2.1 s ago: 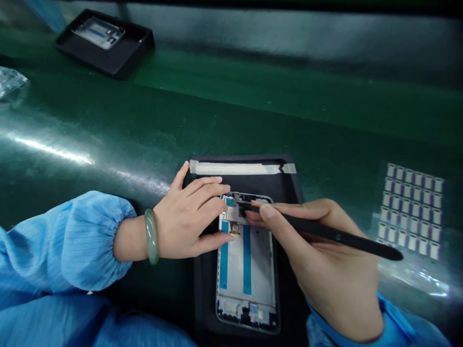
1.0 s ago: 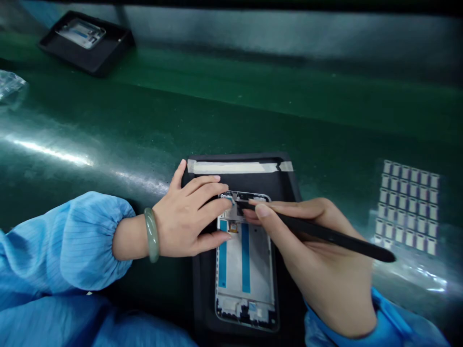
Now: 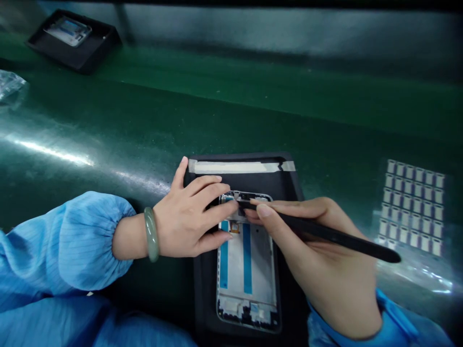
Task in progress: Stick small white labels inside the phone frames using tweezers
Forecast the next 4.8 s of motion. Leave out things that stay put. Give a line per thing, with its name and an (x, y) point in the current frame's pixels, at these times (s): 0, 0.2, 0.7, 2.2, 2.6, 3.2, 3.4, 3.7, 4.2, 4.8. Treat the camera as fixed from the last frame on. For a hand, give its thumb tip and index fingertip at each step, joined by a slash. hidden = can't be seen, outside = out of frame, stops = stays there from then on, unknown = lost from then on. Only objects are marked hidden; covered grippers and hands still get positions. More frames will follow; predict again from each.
black tweezers: (320, 230) (321, 231) (340, 190) (325, 206) (322, 209) (318, 217) (328, 225) (329, 214) (322, 215) (316, 215)
right hand: (257, 210)/(271, 211) (257, 211)/(271, 212) (274, 182)/(295, 172) (259, 197)/(273, 194) (258, 201)/(268, 197) (256, 204)/(263, 202) (259, 205)/(271, 203) (261, 202)/(276, 196) (255, 204)/(269, 198) (251, 202)/(264, 197)

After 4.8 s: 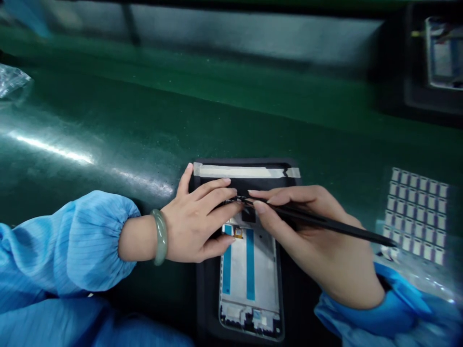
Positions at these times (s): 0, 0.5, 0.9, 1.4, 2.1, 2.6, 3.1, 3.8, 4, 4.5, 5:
black tweezers: (320, 221) (332, 216) (340, 219) (320, 213) (322, 210) (325, 210) (330, 211) (341, 209) (327, 211) (338, 200) (409, 177)
left hand: (236, 236)/(243, 207) (235, 236)/(243, 207) (237, 237)/(243, 207) (236, 236)/(243, 207) (236, 237)/(243, 208) (238, 239)/(243, 208) (237, 238)/(244, 208) (236, 238)/(242, 209) (236, 239)/(242, 209) (231, 235)/(239, 207) (334, 296)/(285, 251)
right hand: (255, 206)/(268, 202) (264, 203)/(281, 199) (264, 203)/(280, 200) (258, 205)/(268, 198) (260, 200)/(272, 198) (259, 199)/(269, 196) (260, 201)/(272, 196) (264, 200)/(279, 198) (259, 201)/(272, 198) (269, 189)/(289, 189) (363, 155)/(374, 164)

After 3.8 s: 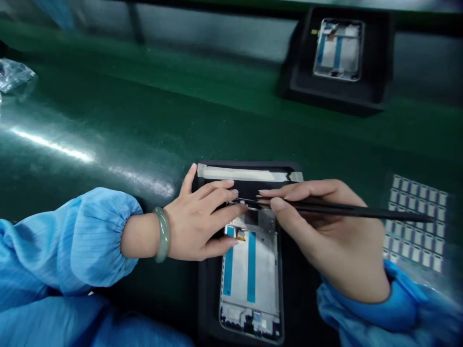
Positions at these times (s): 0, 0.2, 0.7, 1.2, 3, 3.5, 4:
black tweezers: (343, 210) (329, 212) (340, 202) (410, 181) hidden hidden hidden
taped black tray with phone frame: (254, 258) (254, 258) (254, 258) (254, 258) (275, 264) (260, 259) (226, 242)
left hand: (238, 238)/(243, 209) (238, 239)/(243, 210) (233, 235)/(240, 207) (333, 298)/(285, 252) (205, 238)/(170, 186) (203, 232)/(169, 180) (205, 213)/(178, 166)
right hand: (266, 201)/(281, 199) (262, 201)/(275, 199) (272, 190)/(292, 190) (365, 159)/(375, 167) unknown

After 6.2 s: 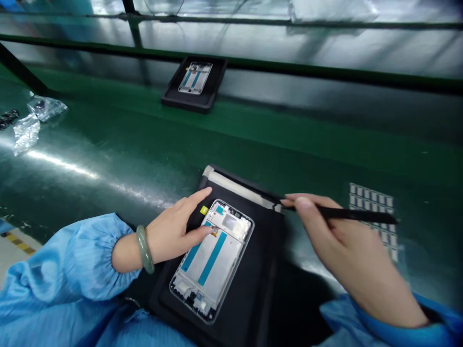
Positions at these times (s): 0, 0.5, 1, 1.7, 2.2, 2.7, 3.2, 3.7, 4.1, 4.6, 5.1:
black tweezers: (340, 213) (334, 203) (426, 159) outside (448, 281) outside (337, 235) (310, 231) stops
taped black tray with phone frame: (217, 258) (225, 234) (318, 112) (289, 103) stops
plain black tray with phone frame: (194, 83) (194, 83) (180, 82) (240, 234) (248, 269) stops
small white label: hidden hidden hidden hidden hidden (376, 249) (263, 209) (244, 208) stops
left hand: (209, 227)/(211, 189) (209, 195)/(208, 158) (178, 111)/(175, 103) (252, 333)/(234, 303) (337, 292)/(349, 266) (273, 247)/(282, 211) (235, 226)/(238, 201) stops
right hand: (298, 200)/(288, 201) (313, 189)/(317, 214) (432, 119)/(426, 113) (428, 262)/(421, 263) (397, 247)/(401, 252) (460, 262)/(431, 259) (297, 215)/(301, 220) (266, 213)/(278, 220) stops

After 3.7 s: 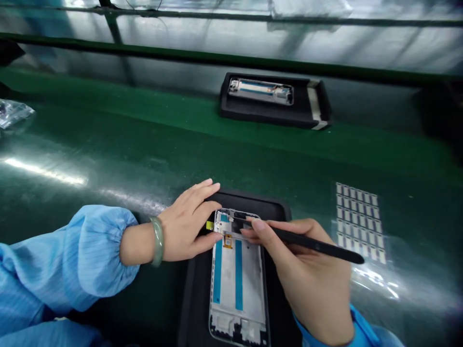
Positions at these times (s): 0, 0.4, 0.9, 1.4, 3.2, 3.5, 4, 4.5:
black tweezers: (299, 239) (298, 241) (298, 240) (297, 240) (288, 206) (294, 211) (291, 214) (287, 212)
left hand: (221, 234)/(223, 208) (222, 234)/(224, 210) (222, 235)/(223, 209) (222, 234)/(224, 209) (223, 232)/(230, 218) stops
right hand: (253, 220)/(266, 226) (252, 222)/(267, 227) (252, 222)/(267, 227) (251, 221)/(264, 226) (251, 198)/(267, 196) (249, 203)/(259, 203) (247, 205)/(255, 205) (245, 203)/(253, 204)

